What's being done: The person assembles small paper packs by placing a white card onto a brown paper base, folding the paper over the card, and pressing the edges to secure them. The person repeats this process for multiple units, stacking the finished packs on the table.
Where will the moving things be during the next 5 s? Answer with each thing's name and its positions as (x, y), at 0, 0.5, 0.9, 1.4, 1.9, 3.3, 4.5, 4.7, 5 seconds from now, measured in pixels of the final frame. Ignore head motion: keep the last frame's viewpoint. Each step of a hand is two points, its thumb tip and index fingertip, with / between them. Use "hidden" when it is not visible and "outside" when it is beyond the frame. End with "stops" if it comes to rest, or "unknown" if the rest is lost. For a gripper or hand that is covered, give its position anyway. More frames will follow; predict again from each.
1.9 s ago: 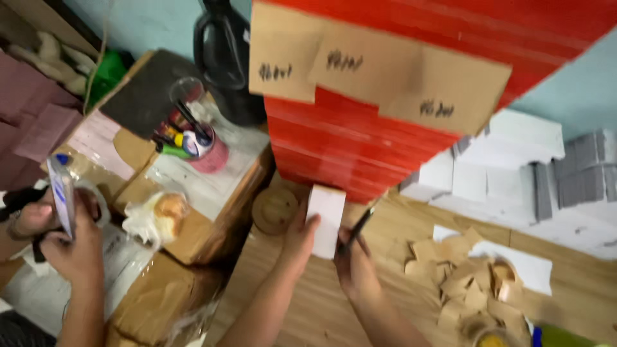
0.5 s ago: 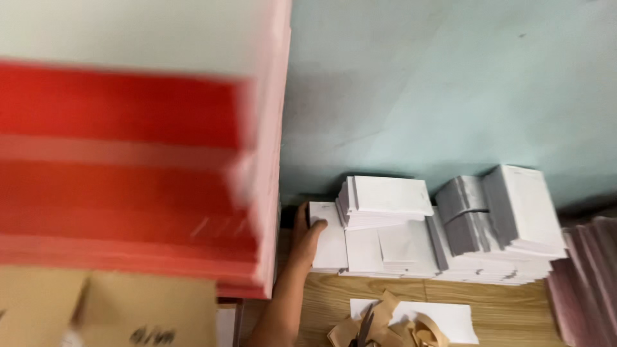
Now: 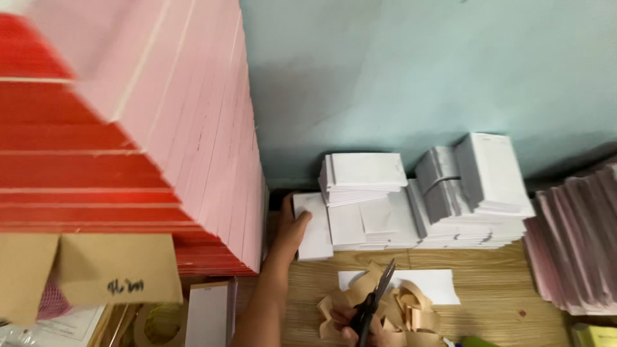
black-handled scissors: (372, 303) (364, 268) (340, 333) outside outside outside stops
stack of white paper pads: (312, 227) (315, 237) (310, 295) outside outside outside stops
left hand: (306, 215)/(298, 194) (308, 221)/(305, 202) (305, 279)/(304, 258) outside outside outside outside outside outside
right hand: (345, 331)/(346, 311) (349, 272)/(346, 268) (326, 330)/(330, 320) outside outside outside outside outside outside

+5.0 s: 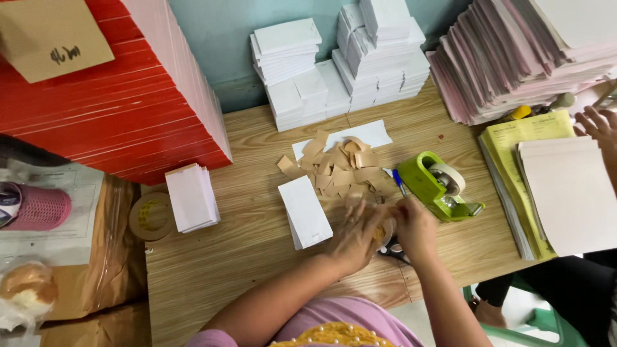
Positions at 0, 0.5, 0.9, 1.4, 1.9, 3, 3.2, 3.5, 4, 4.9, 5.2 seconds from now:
white paper pad with brown back: hidden hidden hidden hidden hidden hidden hidden hidden hidden (303, 211) (313, 243)
brown paper tape strip: (388, 224) (380, 226) (375, 227) (384, 229) (324, 245) (316, 241) (315, 241) (313, 243) (322, 240) (313, 242) (309, 216)
left hand: (381, 242)/(381, 211) (372, 224)/(363, 225) (374, 223)/(363, 224) (378, 229)/(372, 223) (314, 246)/(309, 250) (305, 242)/(302, 250) (304, 240)/(300, 248) (304, 241)/(302, 246) (309, 233)/(305, 243) (318, 253)/(313, 250) (305, 223)/(301, 204)
right hand: (391, 213)/(395, 208) (385, 225)/(391, 216) (371, 240)/(379, 217) (379, 241)/(386, 210) (337, 241)/(342, 245) (329, 234)/(333, 241) (329, 232)/(333, 240) (318, 236)/(335, 228) (333, 226)/(335, 226) (317, 248)/(315, 244) (317, 221)/(315, 215)

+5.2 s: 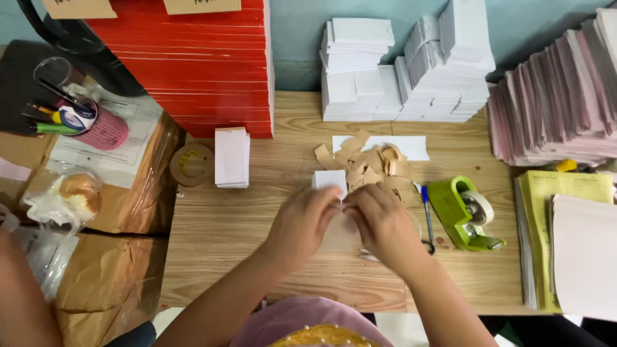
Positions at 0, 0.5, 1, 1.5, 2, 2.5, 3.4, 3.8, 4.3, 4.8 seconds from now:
white paper pad with brown back: (338, 229) (335, 220) (334, 224) (333, 225) (336, 216) (283, 225) (281, 219) stops
brown paper tape strip: (341, 204) (332, 187) hidden hidden hidden (279, 198) (284, 195) stops
brown paper tape strip: hidden hidden hidden hidden hidden hidden (407, 226) (420, 225) (400, 225) (377, 238)
left hand: (338, 209)/(339, 191) (330, 186)/(330, 170) (336, 203)/(338, 180) (337, 202)/(340, 193) (335, 203)/(322, 194) (283, 214)/(269, 200) (397, 263)/(402, 236) (408, 243)/(413, 217) (396, 222)/(387, 221) (371, 235)/(365, 233)
right hand: (348, 210)/(348, 205) (337, 187)/(339, 184) (335, 198)/(337, 189) (346, 203)/(346, 204) (344, 239)/(357, 223) (380, 203)/(385, 198) (412, 224)/(421, 224) (427, 223)/(433, 223) (384, 246)/(402, 221) (379, 244)/(384, 230)

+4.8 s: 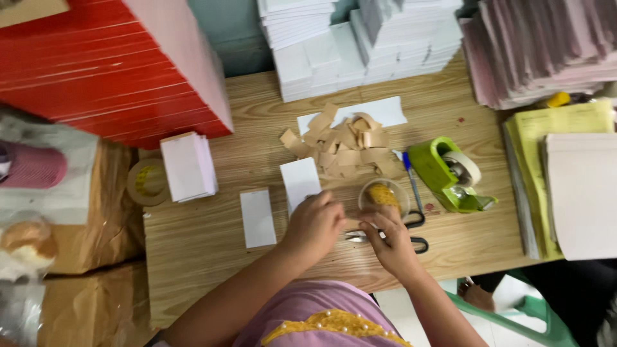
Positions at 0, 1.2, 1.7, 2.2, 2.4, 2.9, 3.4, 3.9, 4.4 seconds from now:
white paper pad with brown back: hidden hidden hidden hidden hidden (299, 188) (291, 193) (307, 217) (306, 216)
brown paper tape strip: (353, 223) (315, 229) (309, 230) (314, 227) (316, 226) (323, 222) (308, 219) (300, 183) (303, 180)
left hand: (345, 222)/(339, 221) (300, 227)/(297, 235) (302, 228)/(298, 236) (297, 223)/(294, 237) (306, 223)/(292, 237) (313, 225)/(311, 222) (301, 232)/(304, 224) (295, 183)/(291, 167) (297, 186)/(298, 174)
right hand: (357, 229)/(359, 213) (330, 222)/(331, 224) (313, 226)/(328, 215) (337, 212)/(327, 212) (324, 215)/(329, 213) (346, 223)/(331, 207) (313, 225)/(310, 220) (299, 181)/(304, 177) (303, 185)/(305, 182)

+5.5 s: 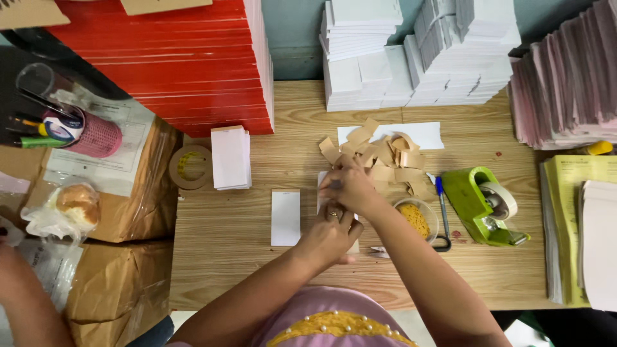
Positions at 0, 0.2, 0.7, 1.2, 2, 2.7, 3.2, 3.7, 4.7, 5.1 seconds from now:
white paper pad with brown back: (345, 227) (335, 210) (299, 207) (287, 220) (280, 221) stops
brown paper tape strip: (334, 193) (332, 193) (321, 186) (290, 198) stops
brown paper tape strip: hidden hidden hidden (401, 183) (426, 222) (418, 219) (379, 233) (344, 244) (343, 240) (340, 239)
left hand: (351, 253)/(351, 224) (343, 250)/(363, 222) (285, 219)/(289, 205) (288, 228)/(279, 219) (426, 261)/(427, 224) (413, 221)/(403, 212) (367, 232)/(361, 230) (332, 244)/(327, 247) (332, 236)/(325, 243) (332, 236)/(325, 242)
right hand: (320, 195)/(323, 188) (347, 193)/(347, 187) (379, 187)/(382, 167) (396, 189)/(404, 183) (428, 212)/(435, 211) (409, 236)/(423, 214) (387, 234)/(391, 223) (358, 241)/(359, 242) (357, 235)/(360, 239) (340, 235)/(360, 227)

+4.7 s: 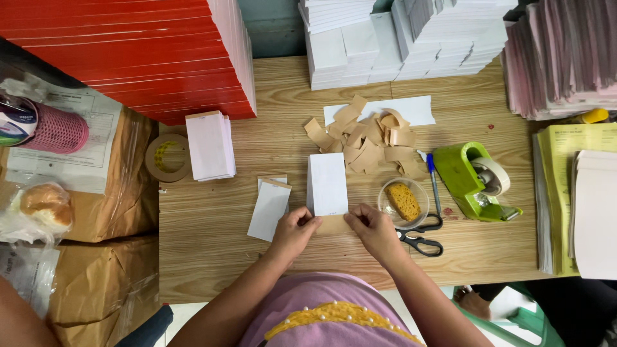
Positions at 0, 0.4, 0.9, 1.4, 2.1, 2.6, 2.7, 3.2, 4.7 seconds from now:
white paper pad with brown back: hidden hidden hidden (332, 187) (328, 208) (327, 213) (326, 215) (325, 200) (271, 207)
brown paper tape strip: (333, 225) (329, 224) (333, 222) (338, 219) (325, 172) (329, 176) (328, 178) (319, 178) (281, 185)
left hand: (321, 221)/(314, 228) (321, 221)/(314, 228) (308, 211)/(306, 220) (339, 228)/(336, 228) (320, 172)/(317, 159) (325, 185)/(328, 169) (325, 191)/(327, 174) (334, 202)/(334, 196) (266, 219)/(255, 213)
right hand: (347, 219)/(351, 222) (329, 220)/(349, 210) (361, 210)/(352, 212) (341, 228)/(339, 216) (329, 174)/(333, 170) (330, 182)/(332, 178) (327, 186)/(329, 178) (342, 178)/(347, 174) (362, 172)/(368, 166)

